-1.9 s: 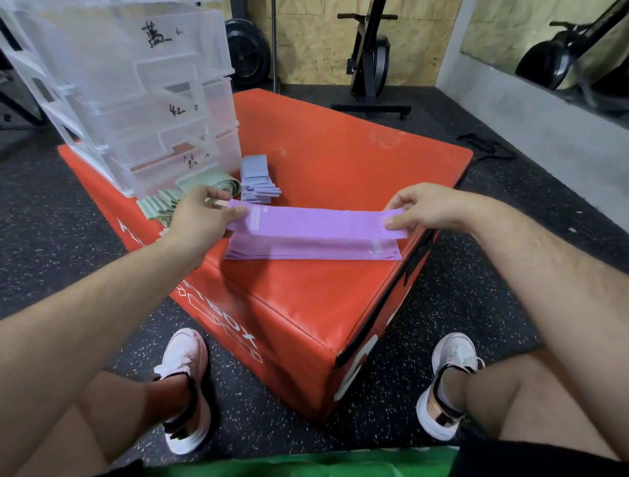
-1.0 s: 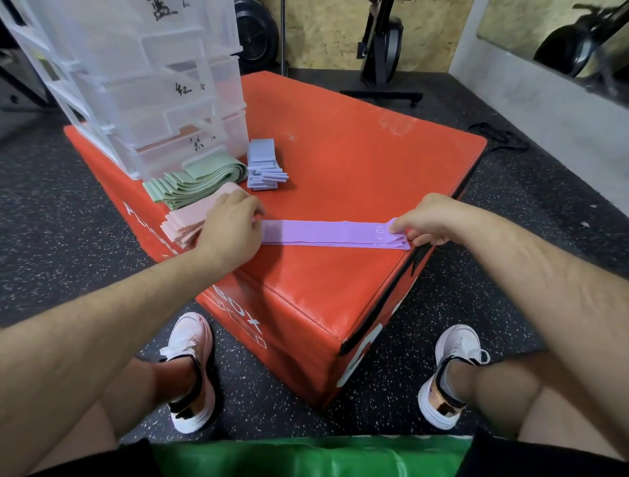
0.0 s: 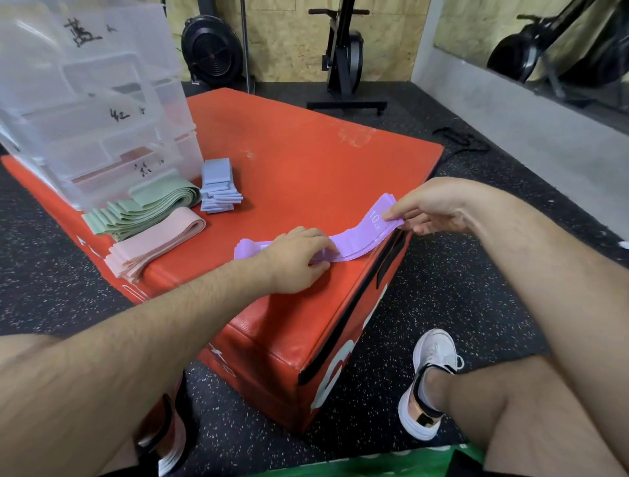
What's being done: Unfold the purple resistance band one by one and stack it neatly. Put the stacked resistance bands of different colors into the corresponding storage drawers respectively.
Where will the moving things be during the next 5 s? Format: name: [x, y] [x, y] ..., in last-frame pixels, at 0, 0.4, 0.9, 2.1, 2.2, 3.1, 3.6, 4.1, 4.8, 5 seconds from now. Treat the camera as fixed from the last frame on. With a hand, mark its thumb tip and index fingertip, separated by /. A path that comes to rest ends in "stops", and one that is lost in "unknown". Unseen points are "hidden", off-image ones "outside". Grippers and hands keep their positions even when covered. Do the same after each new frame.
purple resistance bands: [339, 246] [298, 252] [288, 257] [265, 247] stops
green resistance bands: [143, 207] [143, 207] [143, 207] [143, 207] [143, 207] [150, 199] [148, 203] [143, 205] [84, 159] [33, 127]
left hand: [326, 264]/[332, 255] [251, 257]/[255, 251] [235, 255]/[239, 238] [205, 204]/[212, 194] [177, 199]/[183, 185] [113, 223]/[134, 198] [112, 227]/[138, 204] [111, 228]/[128, 217] [87, 177]/[70, 131] [32, 150]/[21, 128]
right hand: [382, 220]/[383, 218] [295, 233]/[302, 228] [248, 250]/[256, 249] [220, 185]/[214, 182] [194, 179]/[191, 177] [182, 180]/[185, 191] [168, 181]/[162, 185] [159, 199]/[168, 193] [93, 163]/[73, 133] [62, 121]/[28, 79]

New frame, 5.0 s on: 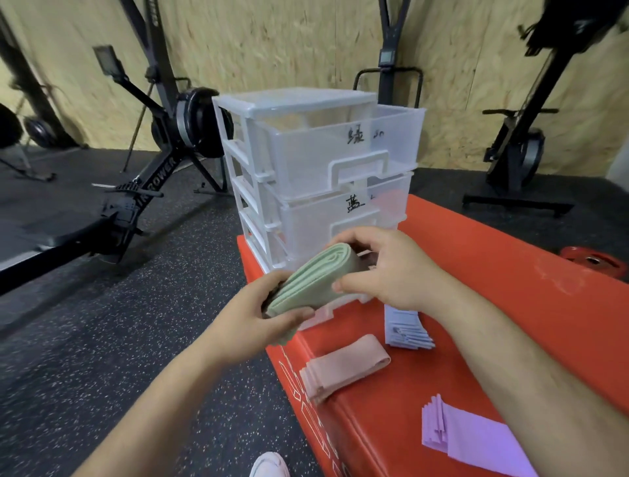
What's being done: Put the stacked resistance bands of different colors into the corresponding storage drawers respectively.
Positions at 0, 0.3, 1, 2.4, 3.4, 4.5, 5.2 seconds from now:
green resistance bands: [313, 282] [319, 242] [328, 118] [300, 148] stops
blue resistance bands: [406, 328] [406, 328] [406, 328] [406, 328] [407, 314] [410, 311] [396, 307]
clear drawer labeled 蓝 (blue): [346, 211] [346, 211] [346, 211] [351, 196] [345, 209] stops
left hand: [315, 312]/[308, 286] [303, 281]/[303, 225] [319, 115]/[344, 92] [351, 202]/[348, 162] [407, 331]/[401, 309] [381, 311]/[386, 301] [395, 325]/[375, 297]
right hand: [339, 288]/[328, 255] [361, 247]/[357, 201] [365, 113]/[346, 96] [368, 204]/[351, 169] [403, 310]/[410, 318] [405, 307]/[414, 309] [414, 320]/[403, 298]

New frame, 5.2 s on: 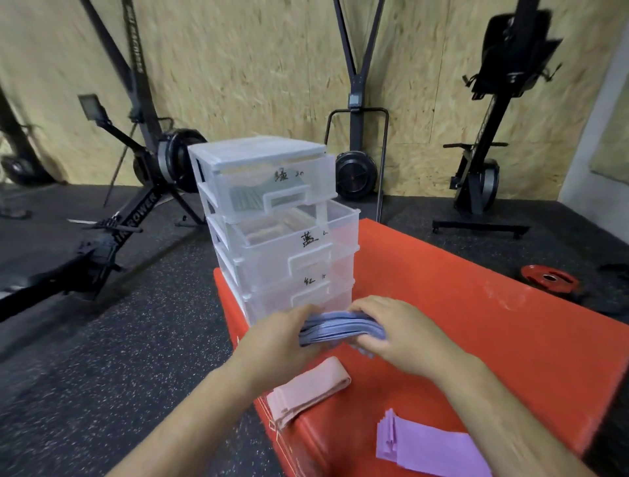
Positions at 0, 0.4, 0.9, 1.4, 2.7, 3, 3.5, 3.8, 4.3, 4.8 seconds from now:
blue resistance bands: [340, 328] [300, 186] [299, 210] [289, 243] [269, 239] stops
pink resistance bands: [309, 389] [309, 389] [309, 389] [309, 389] [309, 389] [335, 369] [318, 371] [319, 336] [297, 253] [278, 282]
left hand: [337, 343]/[322, 319] [299, 201]/[275, 194] [289, 220]/[293, 193] [289, 229]/[285, 226] [345, 383]/[339, 352] [333, 388]/[336, 377] [321, 385]/[312, 366] [302, 358]/[300, 343] [272, 264]/[273, 253] [273, 273]/[275, 265]
right hand: [356, 338]/[348, 319] [318, 192]/[313, 183] [305, 206]/[301, 202] [302, 228]/[298, 222] [362, 377]/[346, 349] [354, 380]/[354, 374] [331, 369]/[329, 361] [345, 332]/[340, 318] [325, 253]/[316, 237] [335, 262]/[328, 246]

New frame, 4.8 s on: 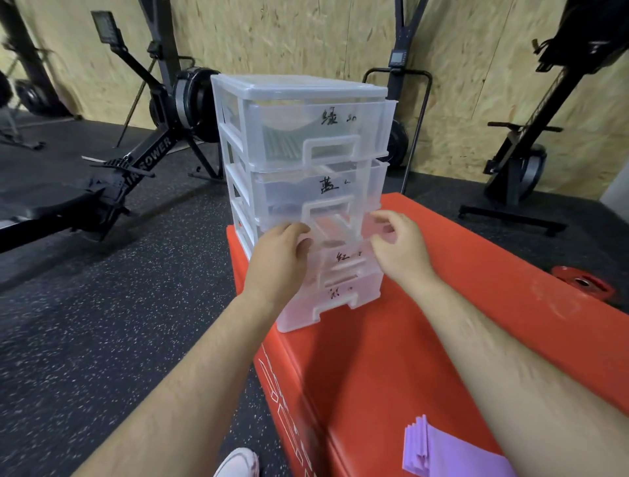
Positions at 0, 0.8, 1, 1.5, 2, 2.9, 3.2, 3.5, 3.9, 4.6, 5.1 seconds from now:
purple resistance bands: [454, 455] [454, 455] [454, 455] outside [466, 424] [324, 272] [303, 290] [243, 262] stops
clear drawer labeled 红 (red): [336, 256] [321, 244] [321, 244] [321, 244] [321, 244] [321, 244] [321, 244] [321, 244] [321, 244] [314, 236] [338, 229]
clear drawer labeled 紫 (purple): [332, 297] [327, 286] [326, 296] [326, 296] [326, 296] [326, 296] [326, 296] [326, 296] [310, 274] [297, 268] [297, 268]
left hand: [303, 242]/[305, 234] [357, 328]/[363, 282] [401, 376]/[411, 331] outside/[460, 435] [411, 403]/[408, 400] [291, 287]/[297, 281] [287, 287]/[286, 282] [281, 292]/[254, 257] [278, 279]/[270, 265] [274, 239]/[266, 228] [276, 200]/[258, 193]
right hand: [376, 240]/[370, 219] [375, 310]/[361, 270] [433, 375]/[422, 325] outside/[494, 452] [467, 401]/[467, 391] [349, 273]/[335, 267] [342, 283]/[337, 268] [300, 333]/[299, 303] [290, 315]/[285, 276] [291, 289]/[283, 245] [290, 252]/[284, 206]

